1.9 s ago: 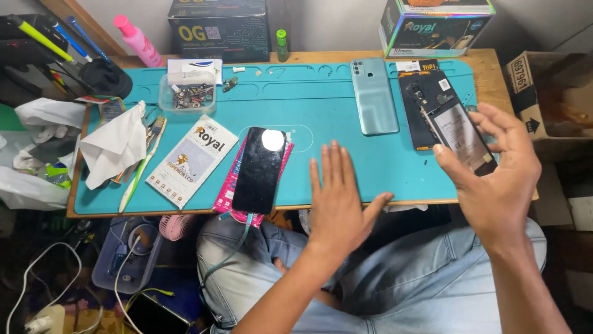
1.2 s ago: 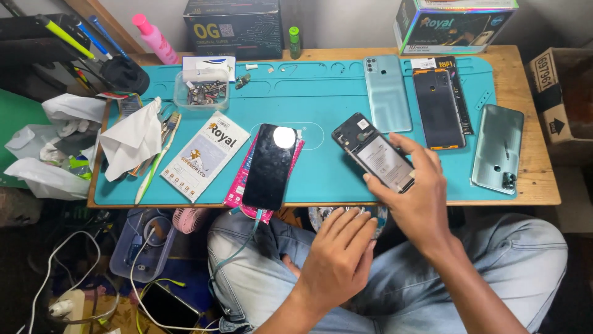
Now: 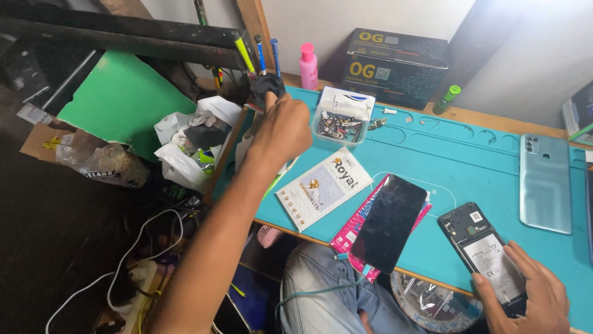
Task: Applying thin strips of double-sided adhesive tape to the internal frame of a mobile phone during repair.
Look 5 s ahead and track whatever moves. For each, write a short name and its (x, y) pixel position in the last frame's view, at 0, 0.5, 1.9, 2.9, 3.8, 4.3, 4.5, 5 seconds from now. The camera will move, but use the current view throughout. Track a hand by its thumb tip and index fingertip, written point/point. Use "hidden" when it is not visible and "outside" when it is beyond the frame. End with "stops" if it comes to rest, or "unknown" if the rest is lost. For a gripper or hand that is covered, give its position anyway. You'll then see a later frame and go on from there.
opened phone with exposed battery: (485, 258) (486, 258) (477, 247) stops
black and orange scissors: hidden hidden hidden (227, 187) (524, 312) (585, 331) (592, 322) outside
crumpled white tissue: (245, 150) hidden (290, 131) (276, 149) stops
thin black adhesive tape strip: hidden hidden (486, 285) (497, 298) outside outside outside outside
left hand: (290, 126)/(296, 133) (281, 119)/(295, 109) (285, 140)/(279, 132) (213, 202)/(207, 191) outside outside outside outside
right hand: (478, 272)/(509, 246) (503, 272)/(528, 247) (482, 254)/(466, 243) (493, 266)/(480, 261) outside/(592, 322) outside outside outside

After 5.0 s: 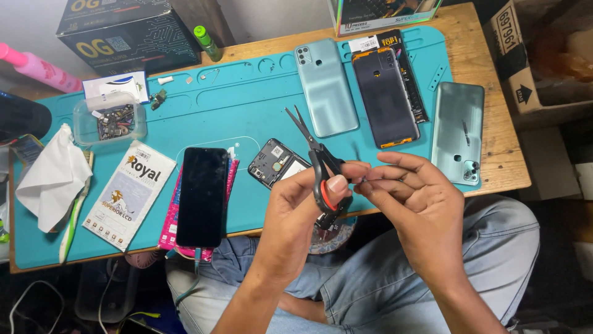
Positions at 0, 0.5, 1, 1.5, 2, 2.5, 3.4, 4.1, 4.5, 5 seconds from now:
black and orange scissors: (318, 158) (335, 197) (349, 211) (342, 203) (339, 207) (344, 213) stops
thin black adhesive tape strip: (359, 162) (375, 152) (377, 149) (377, 147) (376, 153) (375, 155) (362, 154) stops
left hand: (342, 178)/(365, 174) (356, 226)/(333, 236) (360, 241)/(328, 249) (357, 231)/(333, 242) (358, 238)/(341, 257) (363, 246)/(338, 254) (351, 238)/(326, 244) (344, 243)/(327, 245) (343, 243)/(325, 246) (341, 244)/(325, 251)

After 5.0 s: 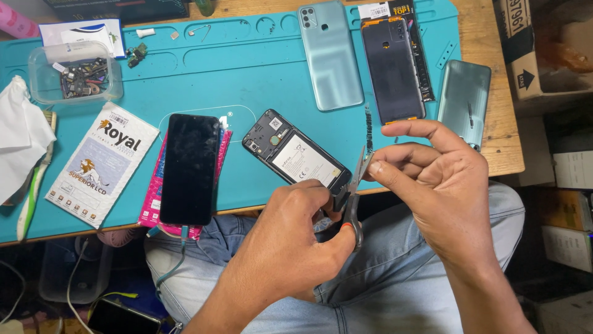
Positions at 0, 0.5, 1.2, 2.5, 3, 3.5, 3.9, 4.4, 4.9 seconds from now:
black and orange scissors: (352, 196) (352, 194) (354, 140) (365, 168) (367, 166) (367, 162) (365, 162) (363, 160) (360, 163)
thin black adhesive tape strip: (369, 131) (370, 130) (391, 173) (387, 135) (381, 140) (377, 138) (377, 139) stops
left hand: (346, 225)/(328, 232) (349, 223)/(333, 230) (360, 173)/(369, 180) (362, 199)/(341, 209) (361, 198)/(335, 206) (359, 194)/(333, 201) (357, 196)/(331, 201) (357, 194)/(335, 199) (352, 194)/(334, 202)
right hand: (373, 163)/(384, 134) (373, 160)/(385, 130) (396, 183)/(405, 181) (390, 131)/(396, 150) (387, 142)/(391, 151) (384, 139)/(388, 150) (385, 140)/(387, 149) (385, 142)/(384, 149) (381, 143)/(381, 149)

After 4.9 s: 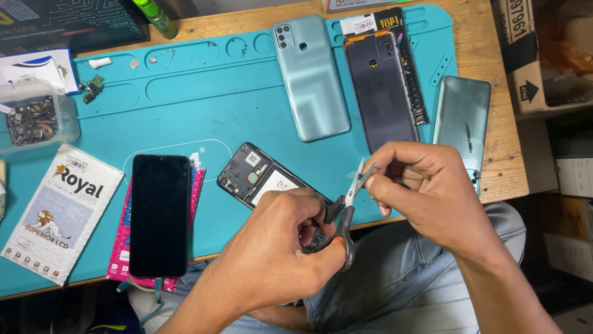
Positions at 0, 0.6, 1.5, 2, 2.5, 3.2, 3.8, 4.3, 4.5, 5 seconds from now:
black and orange scissors: (346, 206) (346, 209) (343, 202) (342, 201) (339, 203) (325, 197) (289, 192) (271, 193) (276, 193) (310, 199)
thin black adhesive tape strip: (359, 176) (359, 179) (358, 173) (359, 172) (365, 164) (366, 161) (374, 155) (380, 159) (390, 160) (369, 151)
left hand: (337, 244)/(317, 252) (337, 247)/(316, 255) (337, 238)/(314, 244) (334, 234)/(311, 239) (332, 238)/(305, 243) (314, 225)/(286, 219) (275, 215)/(268, 219) (262, 220)/(257, 231) (270, 218)/(261, 238) (314, 230)/(292, 237)
right hand: (368, 179)/(368, 188) (368, 184)/(363, 190) (366, 179)/(369, 188) (365, 175)/(363, 185) (371, 170)/(366, 182) (370, 163)/(382, 181) (379, 156)/(376, 154) (384, 161)/(388, 157) (391, 157)/(393, 151) (372, 156)/(375, 170)

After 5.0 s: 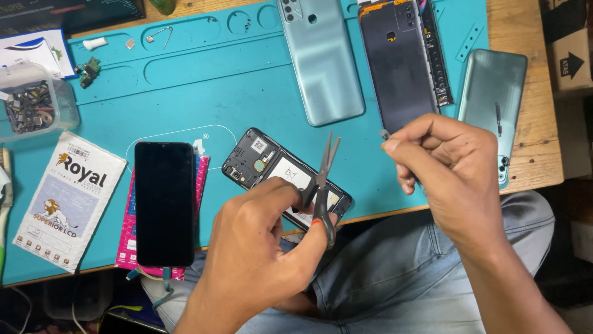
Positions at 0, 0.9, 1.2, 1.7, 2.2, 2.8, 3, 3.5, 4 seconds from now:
black and orange scissors: (320, 188) (283, 130) (318, 125) (330, 164) (326, 186) (334, 194) stops
thin black adhesive tape strip: (385, 135) (334, 146) (339, 142) (375, 116) (376, 105) (378, 104) (378, 104) (375, 103) (373, 104)
left hand: (324, 221)/(301, 229) (315, 152)/(326, 186) (345, 168)/(315, 210) (320, 199)/(311, 212) (328, 227)/(309, 226) (326, 231)/(310, 233) (329, 230)/(313, 232) stops
right hand: (389, 142)/(391, 157) (342, 129)/(342, 126) (361, 118)/(388, 86) (371, 153)/(364, 160) (365, 141)/(367, 137) (364, 150)/(371, 133) (364, 149)/(370, 130) (363, 153)/(369, 133) (361, 153)/(366, 134)

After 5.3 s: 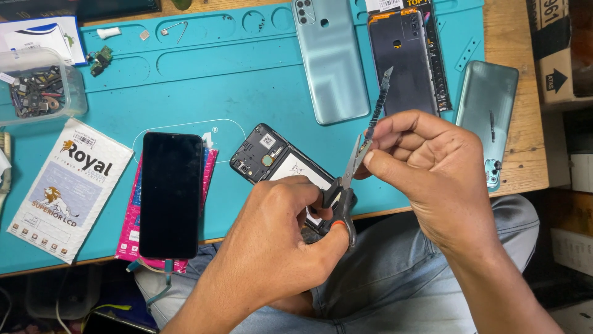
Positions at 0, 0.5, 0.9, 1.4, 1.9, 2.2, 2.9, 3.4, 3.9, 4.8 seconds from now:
black and orange scissors: (344, 188) (346, 188) (312, 136) (344, 137) (324, 182) (329, 181) (325, 177) (326, 176) (327, 178) (327, 185)
thin black adhesive tape strip: (379, 105) (382, 103) (358, 163) (384, 207) (398, 175) (394, 180) (345, 140) (346, 139) (347, 144) (347, 152)
left hand: (336, 225)/(317, 234) (338, 227)/(320, 234) (340, 149)/(356, 176) (331, 173)/(319, 189) (321, 219)/(303, 230) (324, 217)/(299, 223) (317, 214)/(294, 222) (320, 212)/(295, 216) (317, 217)/(295, 222) (315, 222)/(292, 229)
right hand: (365, 155)/(370, 138) (368, 152)/(375, 135) (367, 161)/(380, 154) (373, 168)/(346, 182) (361, 135)/(361, 153) (356, 144)/(361, 161) (353, 145)/(351, 157) (355, 145)/(348, 159) (356, 148)/(343, 161) (359, 159)/(343, 158)

